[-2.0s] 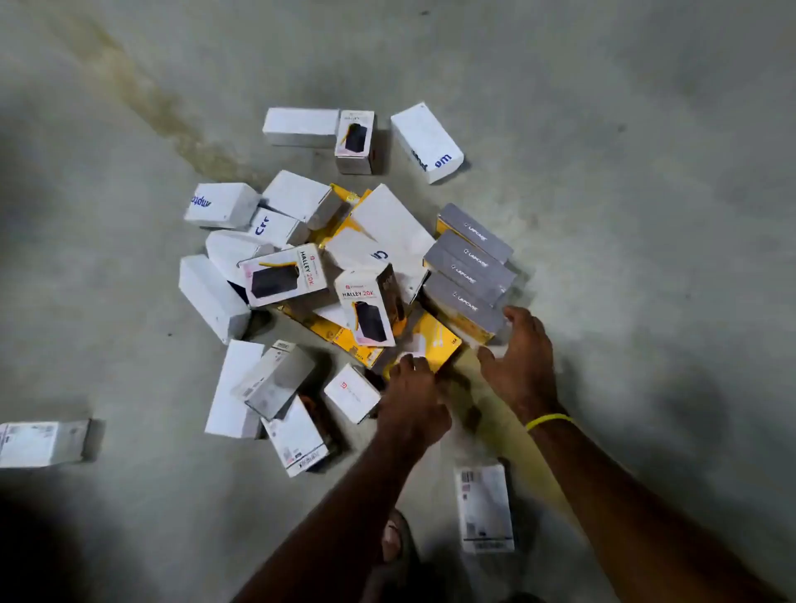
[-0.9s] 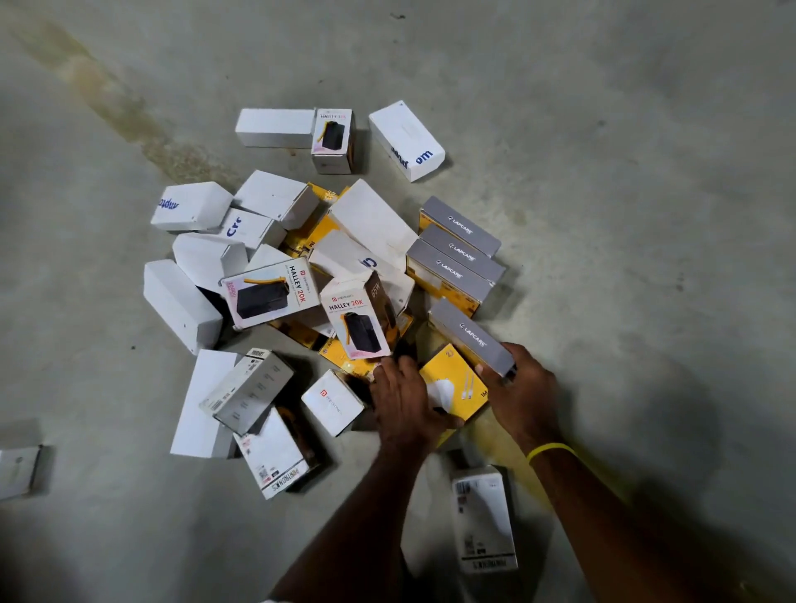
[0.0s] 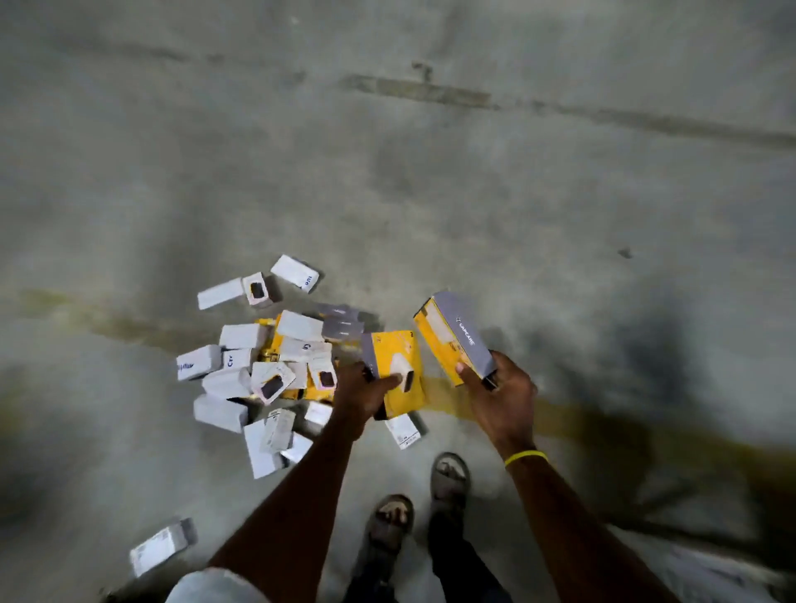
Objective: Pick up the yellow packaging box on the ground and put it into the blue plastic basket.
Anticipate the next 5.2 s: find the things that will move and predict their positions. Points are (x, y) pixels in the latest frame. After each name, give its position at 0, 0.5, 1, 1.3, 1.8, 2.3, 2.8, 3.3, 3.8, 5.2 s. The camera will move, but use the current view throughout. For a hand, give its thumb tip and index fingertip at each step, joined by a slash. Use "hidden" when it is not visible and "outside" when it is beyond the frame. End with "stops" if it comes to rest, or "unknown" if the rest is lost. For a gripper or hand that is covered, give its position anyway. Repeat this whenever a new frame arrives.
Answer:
yellow and grey packaging box: (396, 370) (673, 549) hidden hidden hidden hidden hidden hidden hidden hidden
yellow and grey packaging box: (454, 338) outside hidden hidden hidden hidden hidden hidden hidden hidden
left hand: (402, 380)/(390, 382) (707, 590)/(666, 548) unknown
right hand: (461, 364)/(475, 358) outside unknown

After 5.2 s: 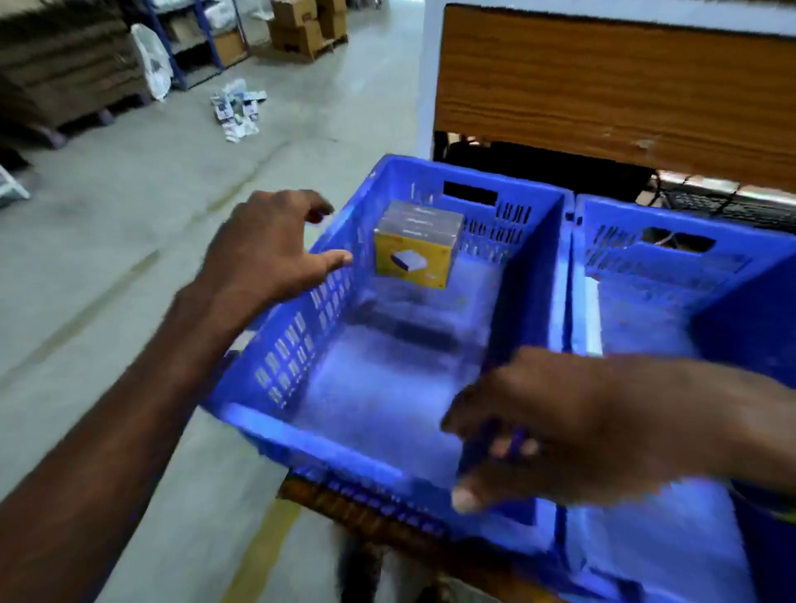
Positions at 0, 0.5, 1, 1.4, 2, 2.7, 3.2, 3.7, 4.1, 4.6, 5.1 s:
left hand: (357, 265)/(333, 219) (227, 391)/(247, 395) outside outside outside outside outside outside outside outside outside

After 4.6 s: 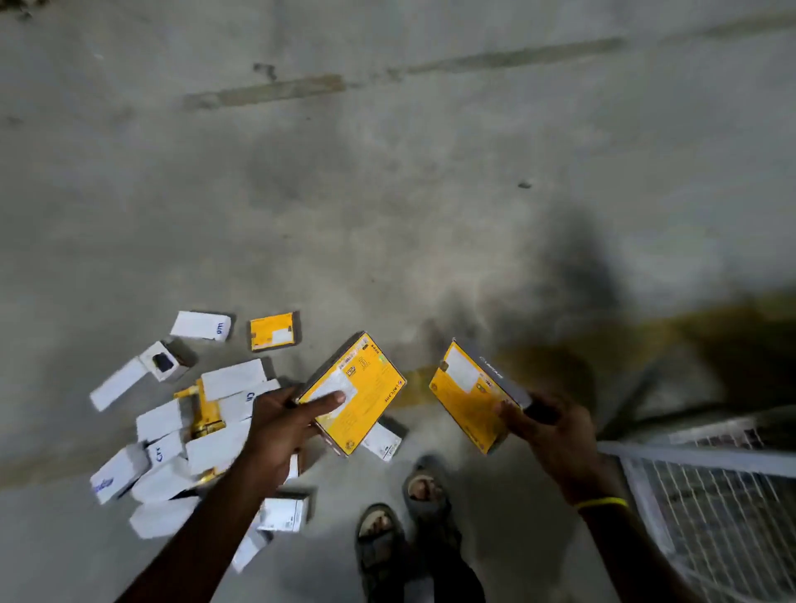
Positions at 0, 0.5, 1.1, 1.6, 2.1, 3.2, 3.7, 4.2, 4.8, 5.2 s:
yellow and grey packaging box: (352, 392) outside hidden hidden hidden outside stops
left hand: (344, 403)/(340, 392) outside unknown

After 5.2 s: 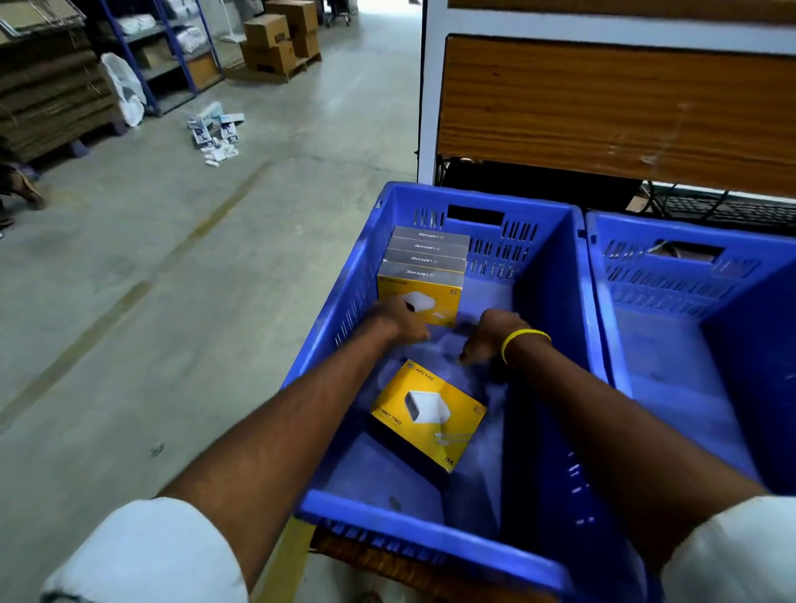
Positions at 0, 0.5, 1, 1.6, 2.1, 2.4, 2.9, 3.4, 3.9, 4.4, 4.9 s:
yellow and grey packaging box: (428, 415) (423, 400) (427, 327) (471, 245) (496, 271) (477, 259) (475, 267) (471, 309) (464, 398) hidden hidden
left hand: (427, 330)/(415, 318) (411, 363)/(399, 361) (419, 311)/(402, 310) (474, 229)/(449, 200) (455, 271)/(462, 260) (427, 298)/(440, 251) (428, 300)/(438, 249) (373, 288)/(348, 231) (77, 590)/(28, 544) outside outside
right hand: (459, 362)/(475, 333) (440, 394)/(485, 365) (447, 330)/(469, 315) (471, 300)/(503, 295) (471, 306)/(493, 303) (466, 302)/(478, 297) (456, 323)/(467, 306) (443, 329)/(460, 321) outside/(72, 483) outside outside

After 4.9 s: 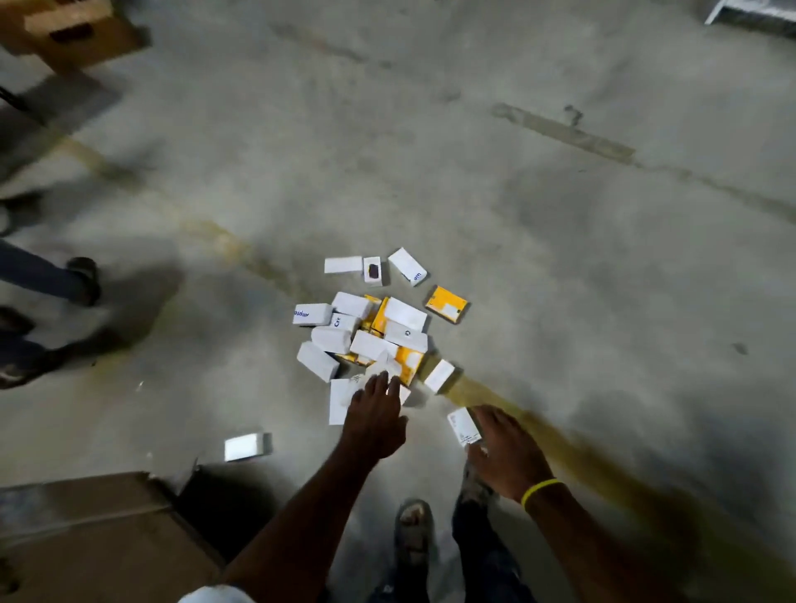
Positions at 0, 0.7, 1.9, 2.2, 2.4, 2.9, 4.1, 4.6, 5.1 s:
yellow and grey packaging box: (446, 303) (446, 303) (450, 311) (457, 328) (472, 330) (566, 385) hidden hidden hidden
yellow and grey packaging box: (408, 363) (408, 363) (420, 366) (422, 364) (434, 350) (513, 376) hidden hidden hidden
left hand: (401, 424)/(391, 394) (440, 403)/(425, 385) (430, 363)/(404, 347) (428, 359)/(415, 352) (437, 341)/(426, 339) (513, 342)/(509, 360) unknown
right hand: (472, 446)/(473, 414) (471, 378)/(472, 360) (446, 329)/(469, 314) (459, 340)/(471, 333) (473, 346)/(485, 343) (547, 408)/(567, 415) unknown

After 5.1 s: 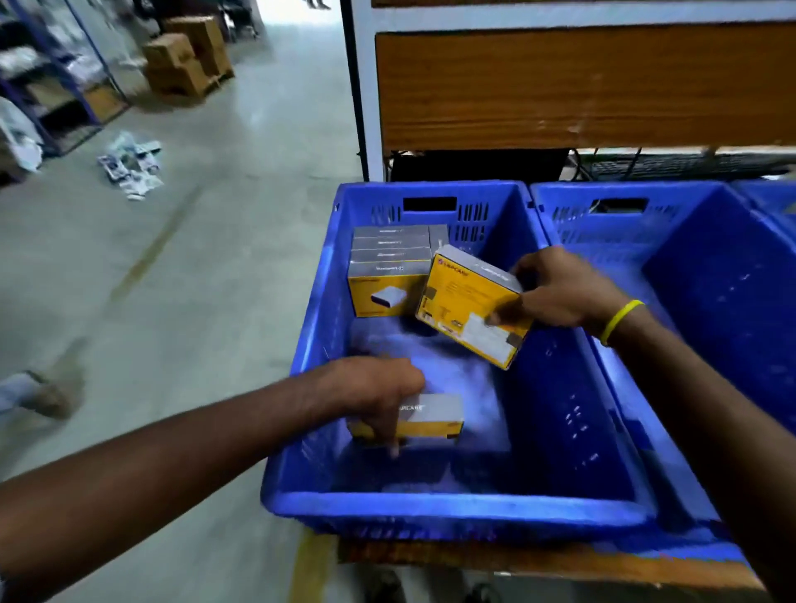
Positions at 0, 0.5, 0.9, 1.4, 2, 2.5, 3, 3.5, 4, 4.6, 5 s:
yellow and grey packaging box: (475, 306) (441, 278) (443, 292) (507, 258) (461, 261) (461, 261) (459, 248) stops
yellow and grey packaging box: (410, 418) (411, 415) (411, 415) (411, 415) (417, 414) (420, 411) (452, 307) (514, 227) (488, 266) (480, 253) (482, 252)
left hand: (396, 447)/(393, 404) (444, 270)/(444, 274) (457, 293)/(453, 269) (451, 241)/(465, 201) (386, 449)/(383, 396) (378, 422)/(379, 409) (424, 316)/(432, 290) (501, 223)/(496, 241) (488, 296)/(485, 296) (481, 288)/(473, 264) (481, 282)/(471, 252)
right hand: (489, 319)/(510, 296) (469, 346)/(453, 291) (501, 304)/(500, 222) (513, 281)/(534, 291) (444, 294)/(458, 298) (464, 309)/(472, 300) (473, 335)/(481, 305) (497, 280)/(519, 262) (477, 300)/(487, 305) (467, 301)/(469, 302) (470, 298)/(473, 305)

